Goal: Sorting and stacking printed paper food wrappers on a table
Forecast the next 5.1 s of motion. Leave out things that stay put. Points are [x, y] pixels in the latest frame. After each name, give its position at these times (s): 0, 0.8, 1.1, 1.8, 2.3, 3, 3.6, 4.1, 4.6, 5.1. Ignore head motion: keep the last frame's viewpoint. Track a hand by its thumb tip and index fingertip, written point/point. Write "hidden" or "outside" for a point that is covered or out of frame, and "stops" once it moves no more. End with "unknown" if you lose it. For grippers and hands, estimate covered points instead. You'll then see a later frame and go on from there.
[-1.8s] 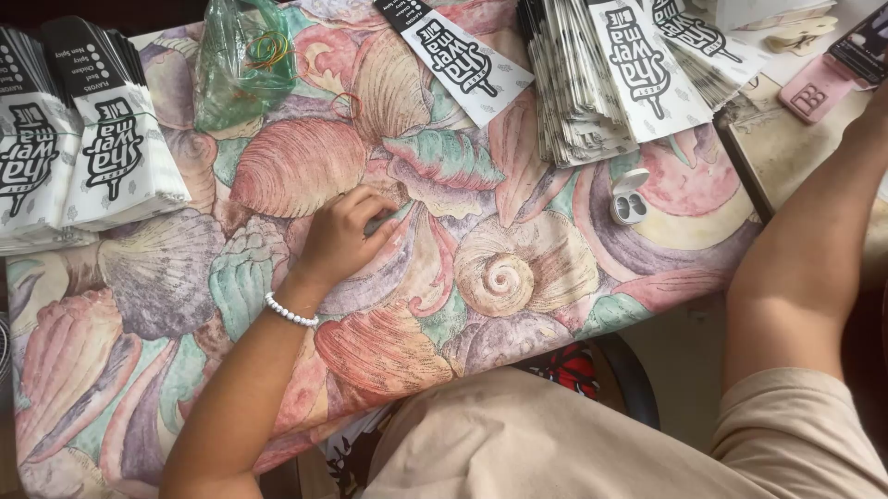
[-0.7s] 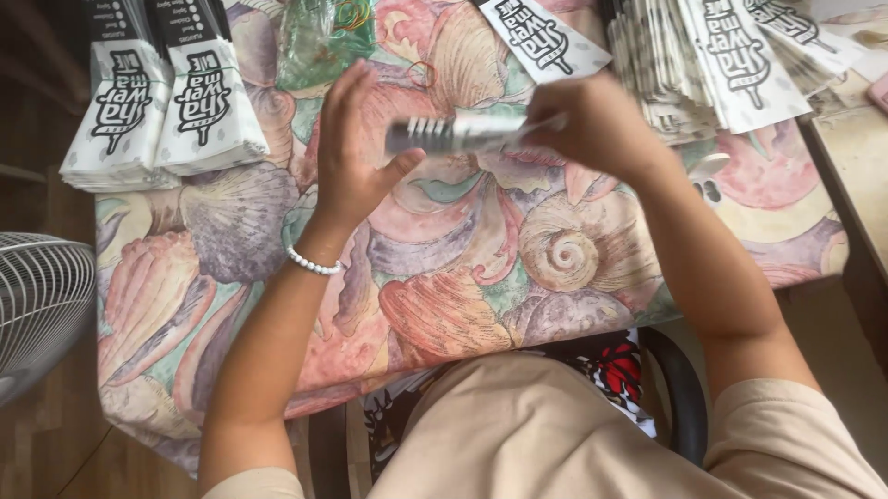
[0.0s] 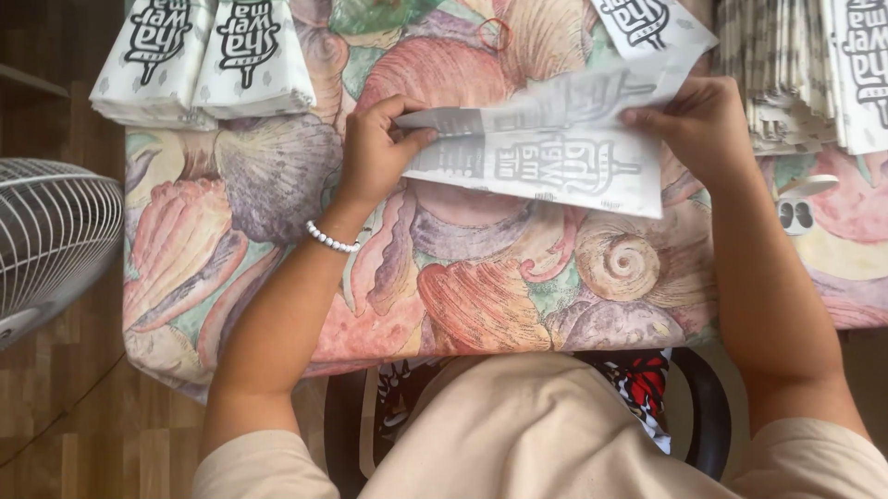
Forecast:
printed paper shawarma wrapper: [548, 139] [602, 141] [648, 102] [683, 78] [537, 165] [530, 142] [530, 142] hidden hidden hidden
printed paper shawarma wrapper: hidden [453, 151] [520, 164] [553, 135] hidden hidden hidden hidden hidden hidden
printed paper shawarma wrapper: hidden hidden hidden [533, 174] [500, 196] [500, 196] [500, 196] [500, 196] hidden hidden
printed paper shawarma wrapper: hidden hidden hidden hidden hidden [627, 67] [577, 154] [568, 160] [666, 121] [576, 164]
printed paper shawarma wrapper: hidden hidden hidden hidden hidden hidden hidden hidden [547, 195] [571, 128]
left hand: [438, 133]/[430, 114] [432, 135]/[434, 122] [418, 158]/[454, 152] [434, 135]/[463, 129] [492, 183]/[505, 140] [463, 138]/[445, 70] [502, 182]/[496, 108] [485, 154]/[471, 115] [479, 201]/[483, 166] [474, 205]/[458, 156]
right hand: [624, 120]/[628, 100] [709, 91]/[724, 70] [742, 81]/[735, 76] [764, 69]/[781, 81] [787, 68]/[856, 31] [708, 112]/[737, 102] [647, 180]/[651, 145] [625, 132]/[643, 107] [759, 146]/[765, 111] [644, 133]/[641, 128]

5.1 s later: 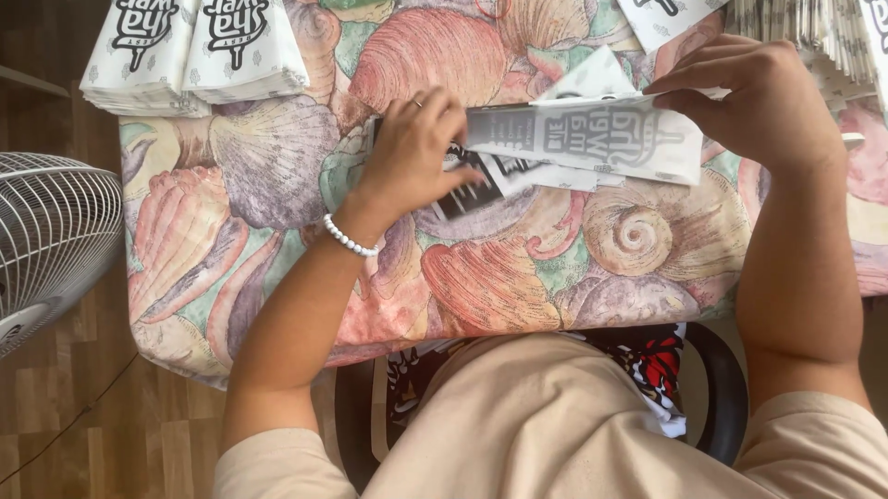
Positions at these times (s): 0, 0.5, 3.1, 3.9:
printed paper shawarma wrapper: [583, 136] [558, 139] hidden hidden
printed paper shawarma wrapper: hidden hidden [558, 187] [572, 211]
left hand: [478, 184]/[460, 133] [479, 119]/[470, 115] [508, 158]/[496, 88] [474, 135]/[474, 115]
right hand: [655, 98]/[651, 93] [640, 102]/[679, 8] [835, 40]/[801, 26] [644, 107]/[666, 96]

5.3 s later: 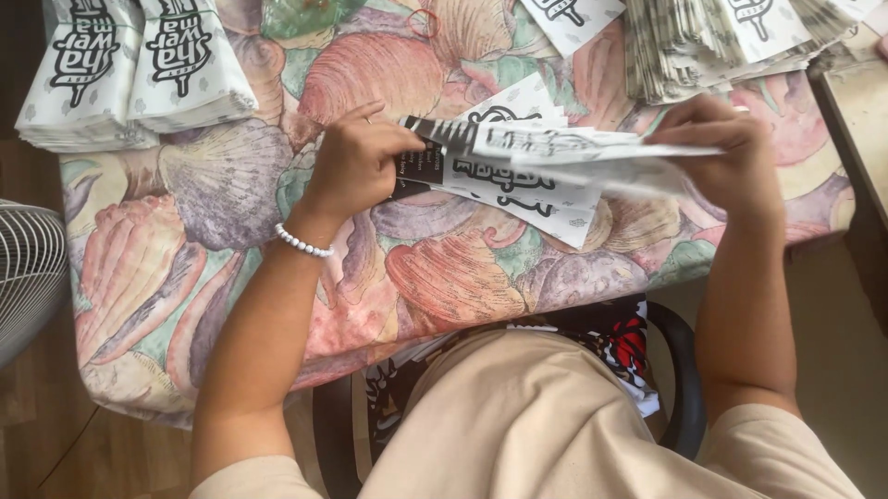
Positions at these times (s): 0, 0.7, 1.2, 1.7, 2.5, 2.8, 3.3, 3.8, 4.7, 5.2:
printed paper shawarma wrapper: [562, 150] [557, 137] [509, 144] [533, 139] [533, 139] hidden hidden hidden hidden hidden
printed paper shawarma wrapper: hidden hidden hidden hidden [497, 127] [514, 136] [503, 150] [585, 150] [645, 77] [502, 166]
left hand: [389, 143]/[427, 153] [418, 115]/[412, 79] [477, 195]/[486, 153] [468, 159]/[457, 109] [422, 131]/[424, 124] [422, 133]/[413, 96] [408, 138]/[397, 119] [379, 145]/[409, 152] [414, 153]/[439, 134] [469, 162]/[478, 119]
right hand: [660, 148]/[654, 138] [651, 152]/[627, 152] [717, 57]/[749, 42] unknown

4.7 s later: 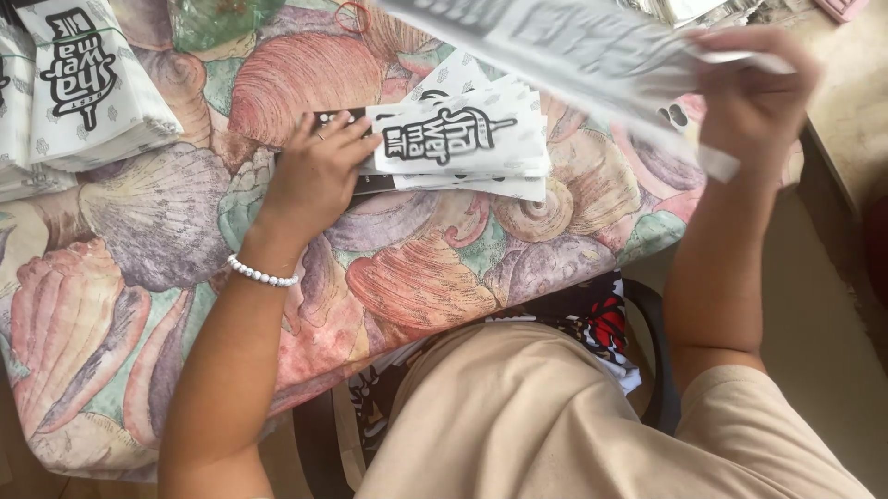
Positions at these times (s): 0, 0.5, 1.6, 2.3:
printed paper shawarma wrapper: [583, 55] [450, 164] [438, 164] [438, 164]
printed paper shawarma wrapper: hidden hidden outside [490, 148]
left hand: [359, 159]/[382, 136] [414, 164]/[419, 116] [376, 151]/[389, 123] [388, 158]/[352, 75]
right hand: [690, 59]/[697, 53] [543, 213]/[504, 158] [674, 33]/[695, 41] [584, 125]/[594, 111]

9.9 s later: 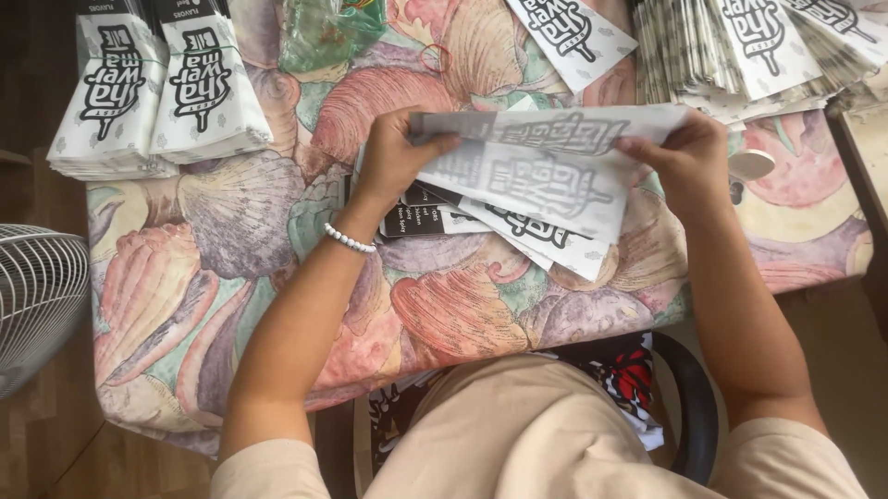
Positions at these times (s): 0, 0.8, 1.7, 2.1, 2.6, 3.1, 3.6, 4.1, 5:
printed paper shawarma wrapper: [541, 155] [607, 154] [600, 175] [524, 191] stops
left hand: [461, 141]/[451, 126] [435, 137]/[434, 126] [432, 147]/[457, 129] [465, 150]/[481, 105] [503, 206]/[493, 155] [509, 209]/[498, 161] [502, 207]/[496, 159] [500, 205]/[494, 158] [505, 192]/[501, 148]
right hand: [626, 148]/[643, 134] [747, 135]/[786, 131] [731, 148]/[724, 142] [610, 237]/[576, 188] outside outside outside outside outside

